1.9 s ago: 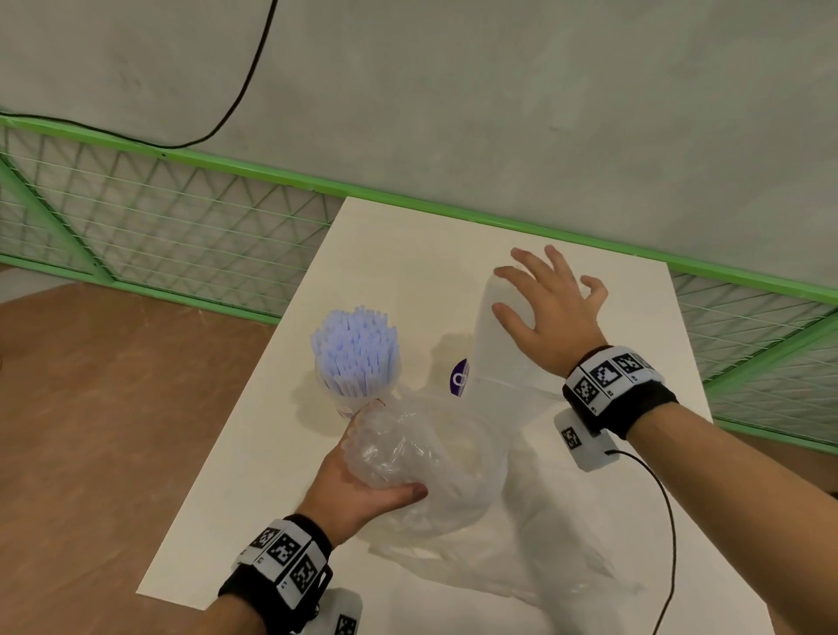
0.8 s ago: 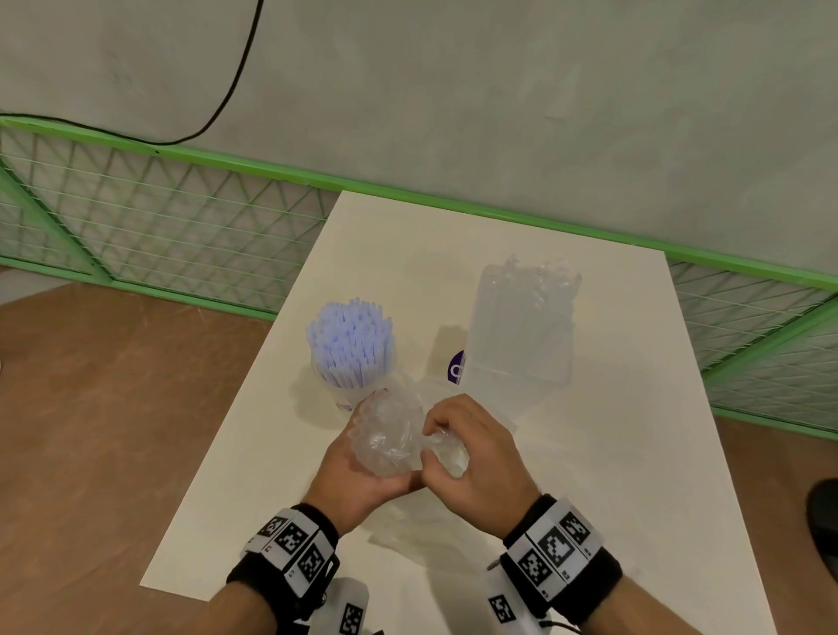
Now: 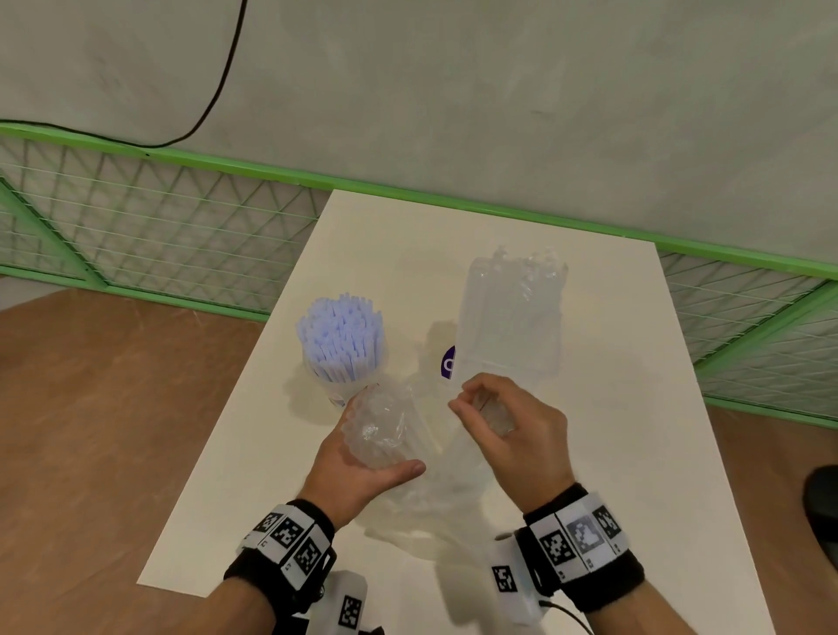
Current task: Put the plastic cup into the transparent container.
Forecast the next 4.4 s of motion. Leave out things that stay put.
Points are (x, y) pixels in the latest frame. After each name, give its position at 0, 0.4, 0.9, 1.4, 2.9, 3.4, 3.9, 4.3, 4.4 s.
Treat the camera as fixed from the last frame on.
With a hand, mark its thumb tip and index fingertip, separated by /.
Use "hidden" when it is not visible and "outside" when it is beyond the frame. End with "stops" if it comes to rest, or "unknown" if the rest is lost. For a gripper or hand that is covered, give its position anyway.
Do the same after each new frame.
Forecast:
small bunch of clear straws: (487, 422) (453, 402) (417, 381) (440, 389) hidden hidden hidden hidden hidden
right hand: (456, 402)/(467, 389) (424, 381)/(413, 347) (407, 385)/(394, 376) (420, 387)/(418, 381) (473, 312)/(462, 283) (481, 276)/(474, 254) (407, 449)/(395, 379) (409, 436)/(401, 409) (411, 436)/(404, 418)

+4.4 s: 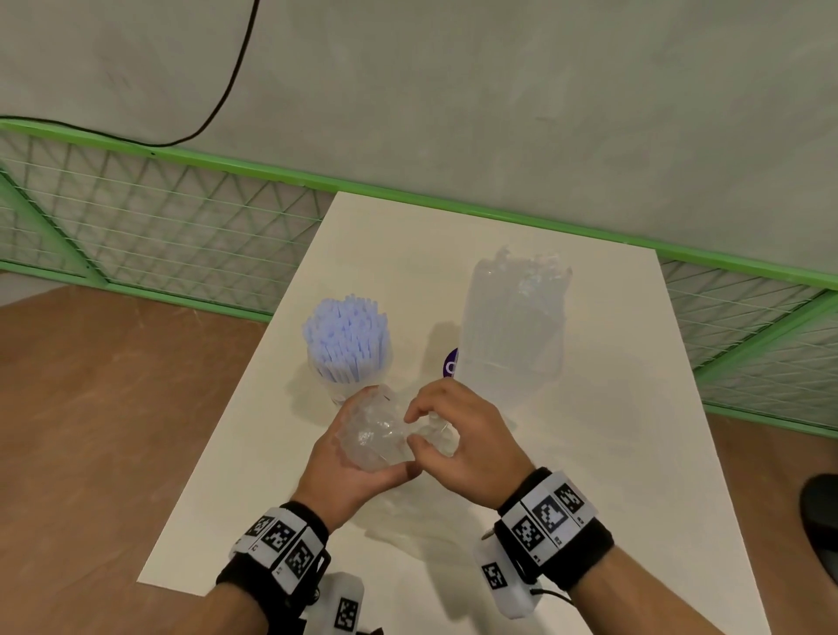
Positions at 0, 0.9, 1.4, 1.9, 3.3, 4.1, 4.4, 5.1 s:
small bunch of clear straws: (439, 435) (457, 396) (639, 260) (539, 312) hidden hidden hidden hidden
left hand: (419, 471)/(387, 396) (425, 468)/(393, 396) (421, 465)/(390, 392) (421, 469)/(389, 395) (411, 463)/(385, 395) (407, 468)/(377, 397) (418, 471)/(393, 399) (421, 473)/(411, 416)
right hand: (416, 437)/(409, 420) (433, 392)/(433, 373) (723, 152)/(746, 117) (524, 291)/(517, 276) (499, 297)/(495, 264) (420, 449)/(421, 443) (415, 446)/(402, 407) (414, 451)/(393, 415)

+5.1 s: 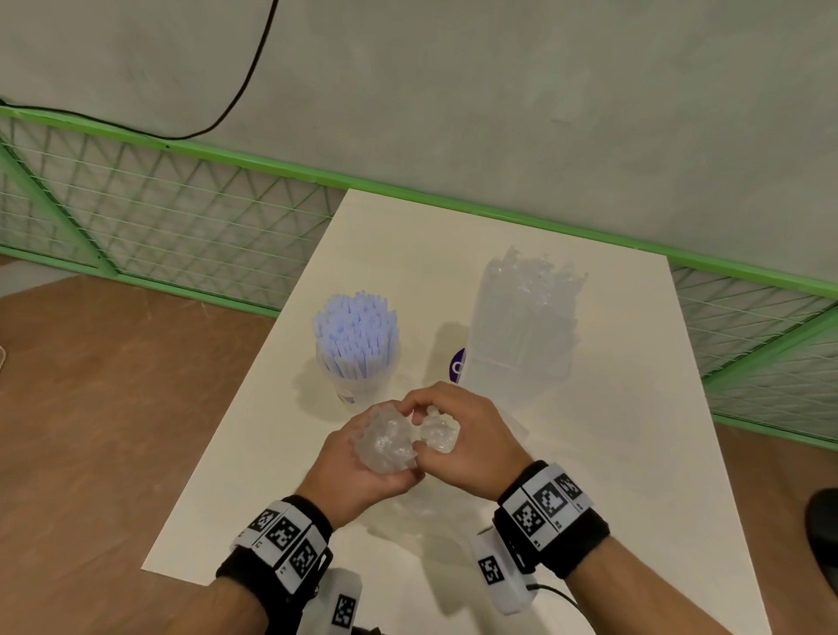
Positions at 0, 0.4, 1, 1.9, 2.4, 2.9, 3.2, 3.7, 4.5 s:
bundle of clear straws: (385, 441) (384, 434) (389, 430) (377, 424) (375, 424) (373, 420) (376, 420) (378, 423) (389, 437)
small bunch of clear straws: (440, 431) (449, 443) (460, 446) (587, 310) (558, 277) hidden hidden hidden hidden
left hand: (427, 471)/(418, 414) (422, 467)/(409, 414) (431, 461)/(413, 413) (418, 454)/(399, 409) (416, 454)/(399, 407) (414, 449)/(396, 404) (414, 450)/(398, 404) (416, 451)/(398, 407) (432, 459)/(419, 426)
right hand: (420, 449)/(401, 413) (426, 458)/(413, 411) (425, 441)/(422, 413) (643, 226)/(661, 225) (534, 262)/(540, 254) (494, 311)/(478, 281) (496, 343)/(484, 305) (498, 303)/(484, 281) (421, 431)/(414, 414)

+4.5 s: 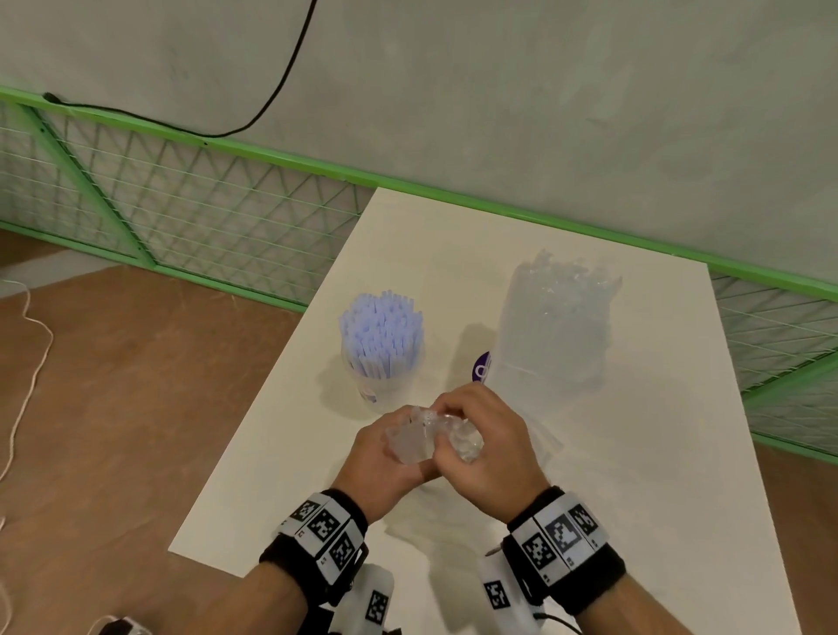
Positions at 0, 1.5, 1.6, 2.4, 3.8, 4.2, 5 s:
bundle of clear straws: (411, 439) (427, 418) (426, 417) (426, 415) (426, 416) (425, 419) (567, 344)
small bunch of clear straws: (460, 439) (700, 339) (700, 327) (612, 307) hidden hidden hidden
left hand: (454, 464)/(441, 430) (452, 425)/(443, 431) (453, 424)/(444, 431) (453, 421)/(447, 424) (459, 421)/(449, 422) (457, 428)/(449, 423) (461, 434)/(470, 392)
right hand: (444, 435)/(437, 417) (774, 238)/(803, 245) (772, 227)/(792, 234) (590, 271)/(598, 266) (509, 311)/(526, 264) (475, 331)/(489, 265) (597, 274)/(618, 281)

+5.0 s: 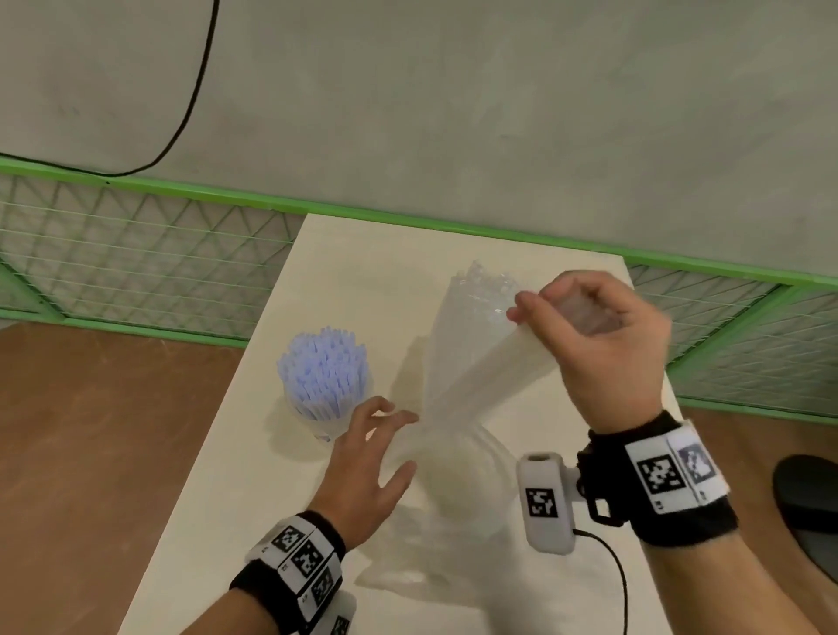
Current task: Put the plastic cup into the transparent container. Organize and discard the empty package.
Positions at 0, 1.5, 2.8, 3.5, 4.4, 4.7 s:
left hand: (419, 464)/(423, 420) (451, 369)/(455, 314) (477, 352)/(493, 342) (449, 318)/(459, 291) (473, 320)/(472, 281) (475, 317)/(470, 272)
right hand: (522, 297)/(542, 301) (480, 383)/(471, 340) (503, 334)/(489, 337) (492, 325)/(489, 300) (486, 321)/(486, 281) (493, 320)/(512, 279)

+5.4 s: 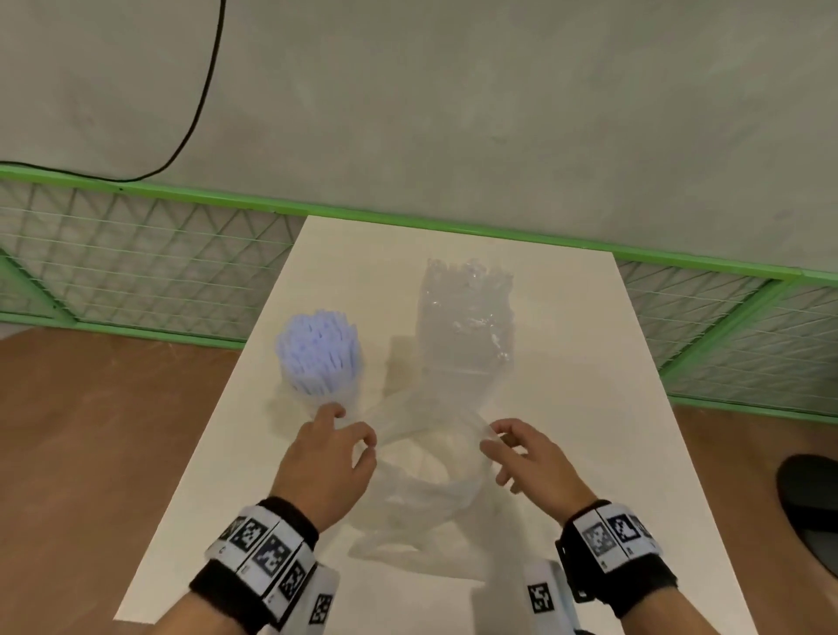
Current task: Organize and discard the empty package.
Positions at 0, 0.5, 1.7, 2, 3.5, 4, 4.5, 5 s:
translucent plastic bag: (429, 491) (369, 497) (410, 492) (492, 451) (533, 400) (523, 400) (546, 468) (514, 456)
left hand: (371, 450)/(374, 446) (333, 438)/(363, 427) (379, 398)/(394, 391) (343, 335)/(356, 325) (439, 445)/(446, 290) (486, 396)/(474, 304) (446, 427)/(460, 341) (432, 386)/(449, 373)
right hand: (482, 443)/(483, 437) (504, 454)/(494, 449) (545, 421)/(544, 411) (708, 340)/(696, 372) (546, 401)/(654, 316) (504, 451)/(542, 339) (619, 305)/(615, 360) (538, 395)/(527, 388)

